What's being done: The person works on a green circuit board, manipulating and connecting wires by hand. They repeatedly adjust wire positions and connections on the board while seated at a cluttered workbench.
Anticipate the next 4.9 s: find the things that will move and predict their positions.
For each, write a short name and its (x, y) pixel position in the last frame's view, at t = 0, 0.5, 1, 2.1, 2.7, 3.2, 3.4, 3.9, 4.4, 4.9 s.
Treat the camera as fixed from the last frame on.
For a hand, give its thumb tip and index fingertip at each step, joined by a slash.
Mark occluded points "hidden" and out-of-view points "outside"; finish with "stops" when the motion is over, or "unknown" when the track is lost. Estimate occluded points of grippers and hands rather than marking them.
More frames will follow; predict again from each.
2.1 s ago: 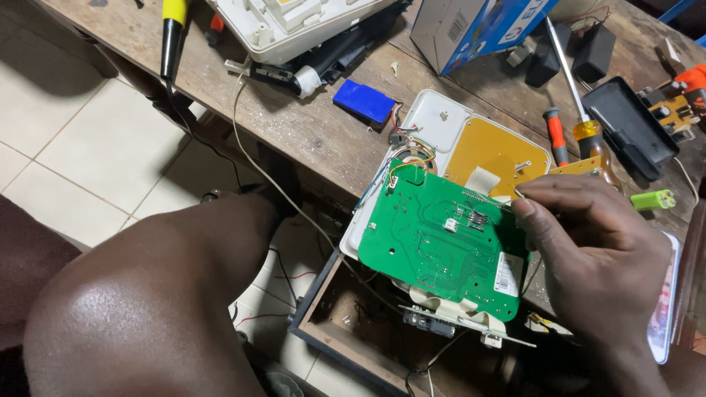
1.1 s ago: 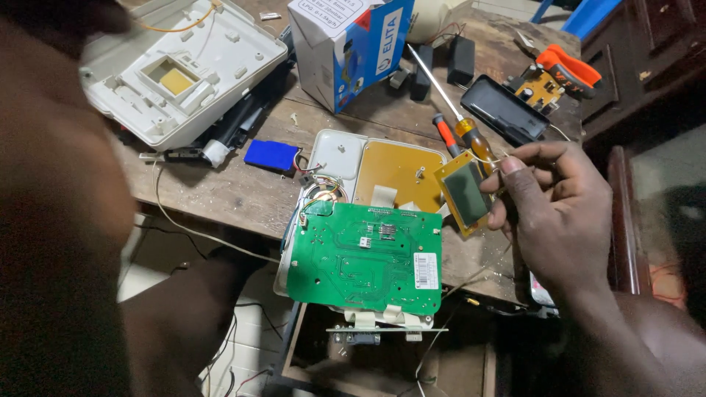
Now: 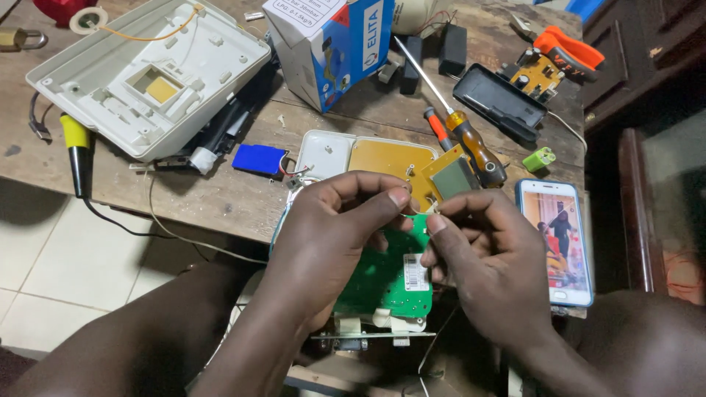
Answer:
thin white wire: (430, 208) (390, 251) (399, 249) (401, 236) (403, 230) (408, 232) (409, 228) (409, 224) (408, 223) (403, 227)
left hand: (404, 196)/(407, 195) (385, 213)/(388, 222) (382, 220)/(379, 211) (370, 218)/(369, 235) (362, 253)/(379, 219) (364, 259)/(376, 222) stops
right hand: (432, 222)/(439, 216) (396, 261)/(400, 258) (404, 256)/(412, 263) (401, 246)/(413, 253) (408, 234)/(415, 241) (423, 239)/(416, 233) (423, 238)/(418, 229) (425, 232)/(418, 226) (427, 233)/(413, 223) (414, 238)/(408, 226)

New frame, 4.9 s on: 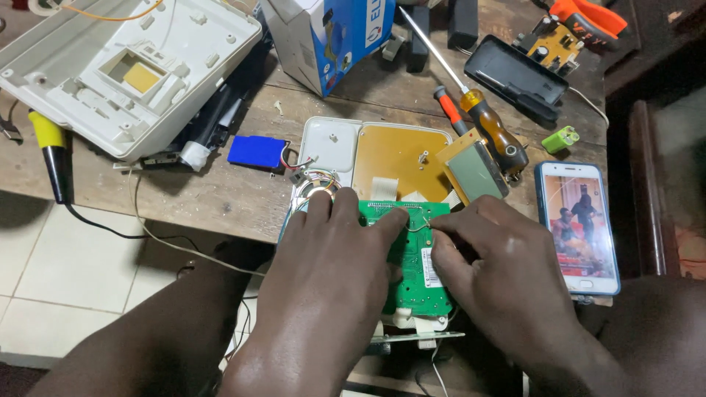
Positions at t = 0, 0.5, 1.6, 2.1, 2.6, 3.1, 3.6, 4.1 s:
left hand: (388, 264)/(396, 220) (369, 259)/(400, 221) (376, 270)/(402, 220) (378, 271)/(403, 222) (382, 274)/(401, 221) (376, 266)/(402, 221) stops

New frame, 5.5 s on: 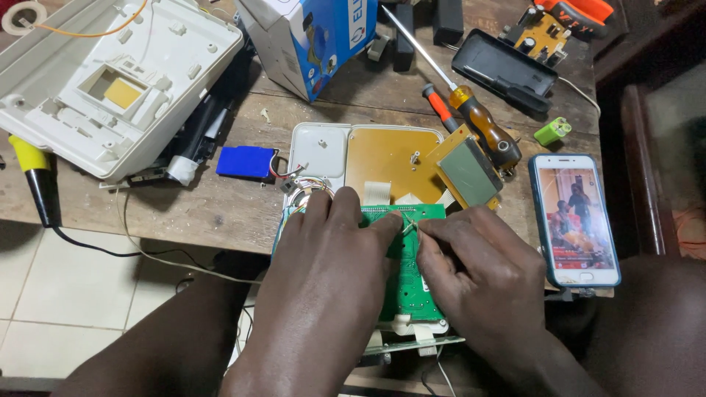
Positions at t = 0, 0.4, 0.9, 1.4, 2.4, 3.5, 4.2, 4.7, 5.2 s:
thin white wire: (414, 225) (423, 219) (445, 207) (454, 205) (436, 218) (424, 227) stops
left hand: (381, 261)/(388, 232) (369, 211)/(384, 193) (396, 200)/(401, 215) (407, 192)/(403, 229) (373, 218)/(379, 218) (381, 226)/(374, 244) (385, 227)/(378, 245) (393, 231)/(385, 228) (389, 231)/(380, 230)
right hand: (421, 231)/(420, 226) (434, 227)/(435, 219) (461, 217)/(458, 212) (468, 213)/(466, 210) (447, 223)/(450, 221) (431, 234)/(434, 237) stops

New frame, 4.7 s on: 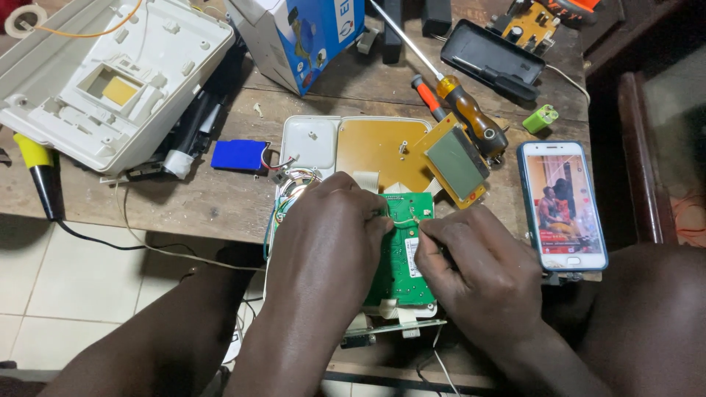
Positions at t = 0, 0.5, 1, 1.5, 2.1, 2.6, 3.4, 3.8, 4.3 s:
thin white wire: (415, 221) (414, 222) (413, 219) (407, 212) (404, 211) (406, 210) (414, 215) (415, 214) (412, 218)
left hand: (387, 225)/(380, 222) (384, 225)/(375, 224) (385, 223)/(375, 217) (383, 223)/(370, 218) (386, 229)/(370, 216) (386, 224)/(374, 201) (373, 194)/(372, 189) stops
right hand: (421, 227)/(424, 229) (425, 225)/(423, 232) (422, 226)/(421, 224) (417, 220)/(415, 210) (415, 217)/(412, 207) (418, 216)/(414, 205) (429, 219)/(423, 211) (429, 219)/(425, 214) (424, 224)/(420, 216)

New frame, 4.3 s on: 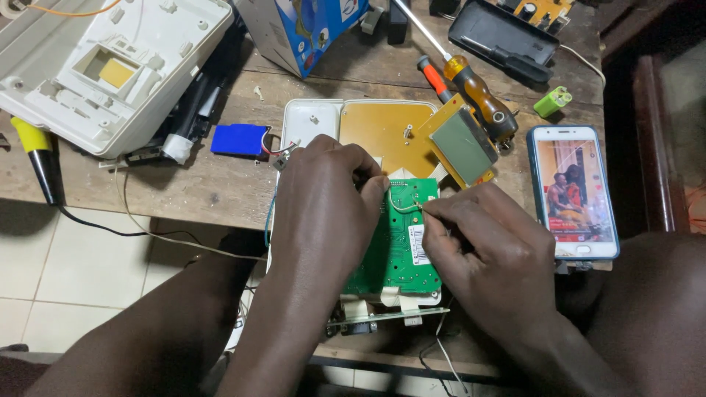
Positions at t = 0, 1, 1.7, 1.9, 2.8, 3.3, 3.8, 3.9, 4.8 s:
left hand: (378, 180)/(374, 177) (375, 181)/(375, 179) (368, 177)/(377, 181) (368, 182)/(370, 185) (375, 183)/(360, 185) (375, 185)/(364, 186) (377, 183)/(368, 182) stops
right hand: (430, 212)/(426, 204) (436, 210)/(425, 206) (424, 207)/(421, 205) (421, 205)/(422, 204) (426, 197)/(423, 202) stops

